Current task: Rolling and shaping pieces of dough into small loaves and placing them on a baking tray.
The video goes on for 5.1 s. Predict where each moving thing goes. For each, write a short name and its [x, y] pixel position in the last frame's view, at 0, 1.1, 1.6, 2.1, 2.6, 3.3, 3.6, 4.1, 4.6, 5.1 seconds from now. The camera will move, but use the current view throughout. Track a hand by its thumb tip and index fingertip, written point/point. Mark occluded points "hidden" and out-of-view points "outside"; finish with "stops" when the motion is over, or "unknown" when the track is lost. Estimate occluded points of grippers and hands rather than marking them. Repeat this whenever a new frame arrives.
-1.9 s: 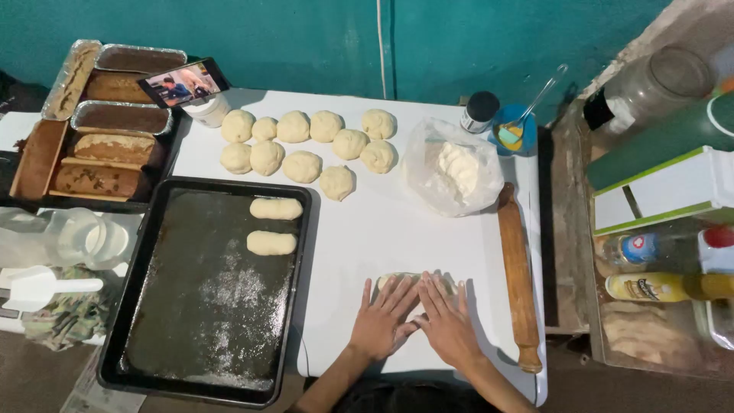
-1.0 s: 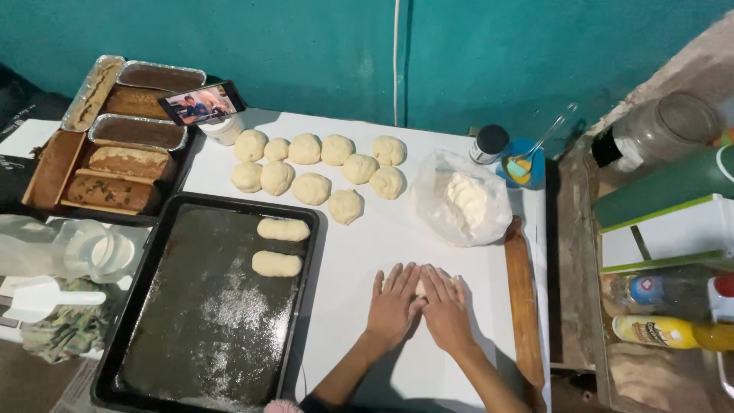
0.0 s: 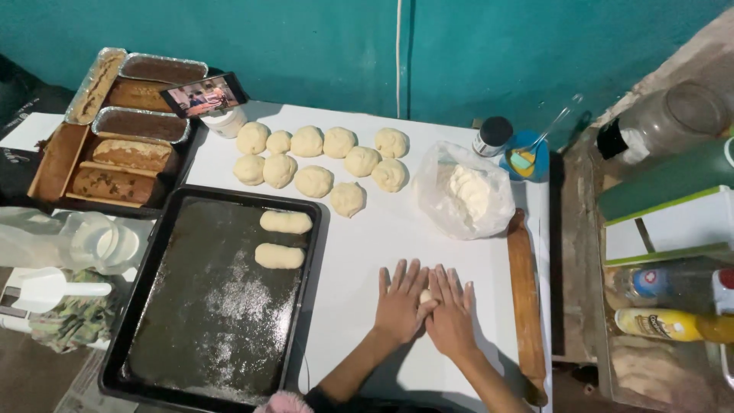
oblong dough roll: [427, 297] [420, 312] [413, 314] [413, 325] [406, 333] [292, 319] [279, 309] [284, 307] [283, 302] [281, 301]
left hand: [435, 303]/[423, 268] [388, 315]/[386, 294] [413, 319]/[395, 308] [399, 321]/[404, 319] [404, 330]/[403, 325] [286, 321]/[291, 315] [270, 309]/[276, 303] [274, 305]/[280, 300] [273, 299]/[278, 294] [273, 298]/[274, 295]
right hand: [430, 310]/[434, 270] [450, 329]/[458, 311] [422, 323]/[425, 314] [433, 328]/[426, 318] [419, 334]/[413, 324] [299, 338]/[316, 305] [305, 329]/[319, 307] [301, 332]/[306, 319] stops

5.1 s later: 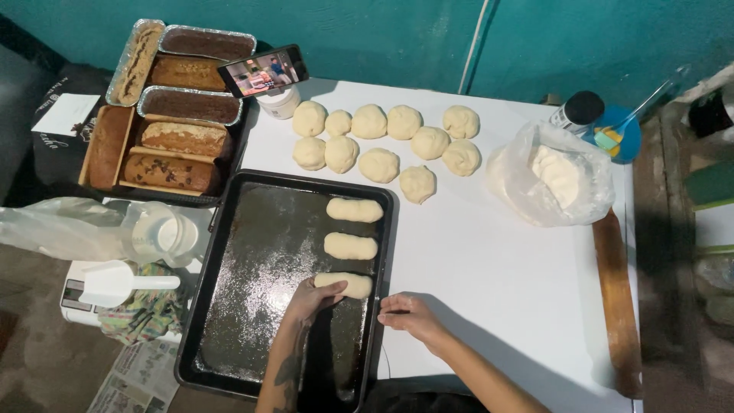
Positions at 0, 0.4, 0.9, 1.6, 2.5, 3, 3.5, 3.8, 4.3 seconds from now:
pale piece of dough: [417, 184] [417, 184] [417, 184] [417, 184] [447, 292] [444, 312] [400, 326] [394, 326] [406, 316]
left hand: [342, 283]/[340, 280] [351, 283]/[343, 274] [335, 276]/[319, 261] [367, 302]/[360, 270] [445, 299]/[436, 266] [440, 305]/[451, 302] [389, 317]/[404, 314] [381, 318]/[393, 310] [405, 308]/[408, 303]
right hand: [380, 318]/[381, 308] [378, 316]/[382, 305] [363, 298]/[363, 273] [401, 221]/[405, 199] [441, 296]/[437, 283] [540, 174]/[530, 158] [534, 218]/[534, 200] [545, 276]/[544, 259] [573, 271]/[573, 251]

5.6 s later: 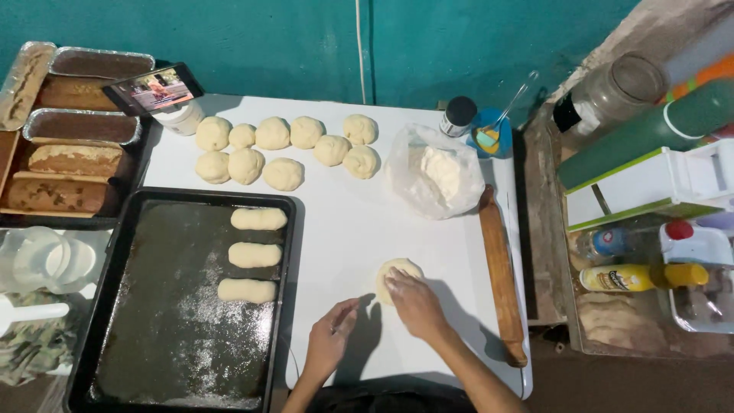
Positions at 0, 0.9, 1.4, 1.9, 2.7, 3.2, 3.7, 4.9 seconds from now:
pale piece of dough: [399, 282] [405, 292] [403, 292] [406, 297] [405, 287] stops
wooden rolling pin: [501, 273] [501, 273] [501, 273] [501, 273] [504, 267] [411, 333] [404, 280] [407, 337]
left hand: [353, 314]/[357, 303] [363, 323]/[367, 316] [369, 314]/[371, 306] [393, 327]/[403, 302] [376, 332]/[377, 301] [364, 331]/[371, 308] [377, 252]/[359, 247] [382, 357]/[372, 313]
right hand: [394, 290]/[392, 272] [411, 334]/[408, 311] [405, 294]/[394, 274] [418, 330]/[409, 312] [491, 297]/[524, 282] [437, 355]/[438, 321] [434, 255]/[442, 256] [439, 362]/[450, 323]

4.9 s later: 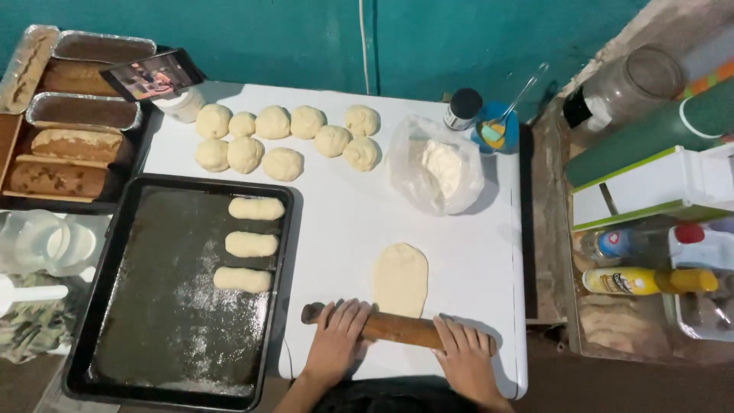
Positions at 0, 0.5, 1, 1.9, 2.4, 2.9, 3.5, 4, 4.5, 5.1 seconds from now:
wooden rolling pin: [398, 328] [401, 271] [401, 244] [497, 276] [489, 256] [487, 270] [488, 263] stops
left hand: [372, 348]/[363, 304] [370, 279]/[371, 248] [379, 222]/[365, 209] [372, 292]/[366, 275] [368, 288]/[369, 274] [367, 256]/[367, 243] [387, 242]/[386, 232] [381, 271]/[389, 255] [394, 264]/[394, 250] [398, 304]/[391, 272]
right hand: [429, 354]/[442, 316] [439, 287]/[440, 257] [421, 244]/[433, 218] [488, 324]/[510, 310] [480, 283]/[506, 275] [476, 253]/[500, 244] [404, 248]/[411, 236] [424, 265]/[413, 250] [414, 258]/[407, 247] [417, 298]/[406, 273]

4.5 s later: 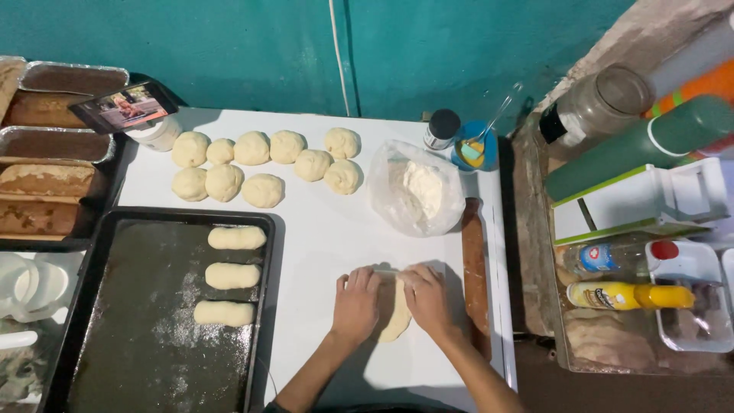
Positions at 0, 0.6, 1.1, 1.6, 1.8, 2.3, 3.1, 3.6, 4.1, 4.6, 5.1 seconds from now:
pale piece of dough: [391, 302] [388, 307] [394, 312] [392, 309] [391, 309] [394, 324] [390, 319] [390, 333] [390, 336] [396, 330] [394, 308]
left hand: [383, 290]/[382, 276] [389, 332]/[380, 297] [370, 312]/[380, 286] [382, 343]/[384, 307] [391, 340]/[381, 311] [375, 337]/[384, 304] [382, 360]/[382, 331] [381, 377]/[382, 344] [386, 381]/[383, 347] [389, 365]/[387, 335] [384, 355]/[393, 322]
right hand: [403, 283]/[396, 272] [408, 324]/[396, 299] [409, 297]/[404, 283] [413, 329]/[400, 308] [404, 331]/[398, 309] [410, 323]/[401, 304] [407, 348]/[403, 330] [403, 371]/[397, 342] [404, 370]/[400, 346] [417, 339]/[417, 332] [405, 332]/[407, 321]

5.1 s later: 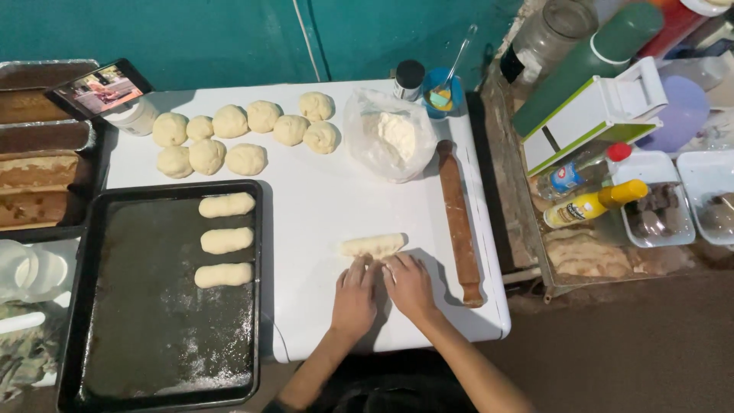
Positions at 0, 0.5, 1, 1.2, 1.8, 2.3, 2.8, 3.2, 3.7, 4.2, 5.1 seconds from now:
pale piece of dough: [373, 247] [369, 247] [367, 257] [365, 257] [366, 271] [367, 290] [363, 278] [353, 278] [364, 274] [367, 274] [375, 270]
left hand: [369, 293]/[374, 261] [361, 285]/[365, 248] [364, 294]/[363, 270] [361, 297]/[360, 270] [346, 302]/[356, 271] [356, 299]/[352, 267] [356, 290]/[348, 264] [351, 289]/[349, 268] [359, 287]/[356, 265] [358, 285]/[354, 266] [365, 304]/[373, 268]
right hand: [386, 270]/[387, 261] [384, 265]/[378, 246] [382, 289]/[376, 265] [385, 287]/[380, 267] [384, 285]/[376, 267] [382, 296]/[379, 270] [372, 290]/[371, 264] [354, 291]/[353, 283] [364, 285]/[363, 266] [380, 277]/[382, 267] [389, 290]/[384, 265]

